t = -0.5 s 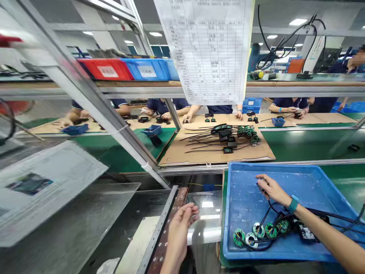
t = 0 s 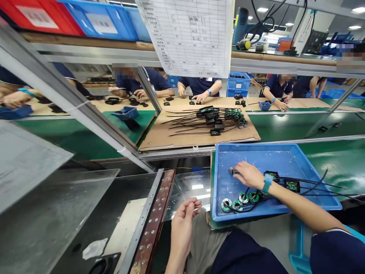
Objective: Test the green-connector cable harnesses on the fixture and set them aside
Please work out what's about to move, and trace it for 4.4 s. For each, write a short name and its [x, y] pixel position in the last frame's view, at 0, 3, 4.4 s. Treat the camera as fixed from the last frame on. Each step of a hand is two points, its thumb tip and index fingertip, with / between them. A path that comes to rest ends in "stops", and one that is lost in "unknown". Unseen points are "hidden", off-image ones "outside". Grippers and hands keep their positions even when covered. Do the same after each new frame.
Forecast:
black cable harness with green connector: [251, 183] outside outside
left hand: [194, 200]/[195, 199] outside outside

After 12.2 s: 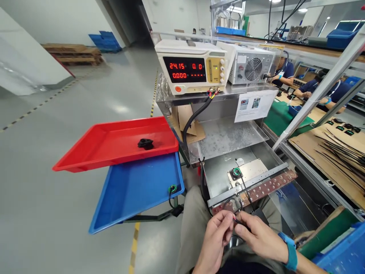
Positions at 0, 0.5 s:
left hand: [232, 212]/[233, 222] [221, 228]/[222, 237]
right hand: [235, 226]/[239, 234] [226, 233]/[230, 238]

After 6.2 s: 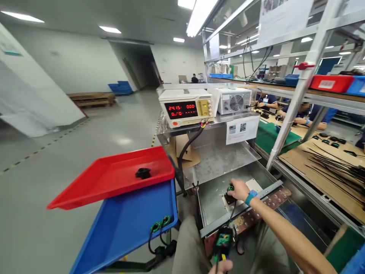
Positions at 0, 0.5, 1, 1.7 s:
black cable harness with green connector: [227, 227] [231, 228] [227, 210] [235, 222]
right hand: [230, 191]/[231, 185] [224, 196]/[233, 192] [211, 224]/[218, 233] outside

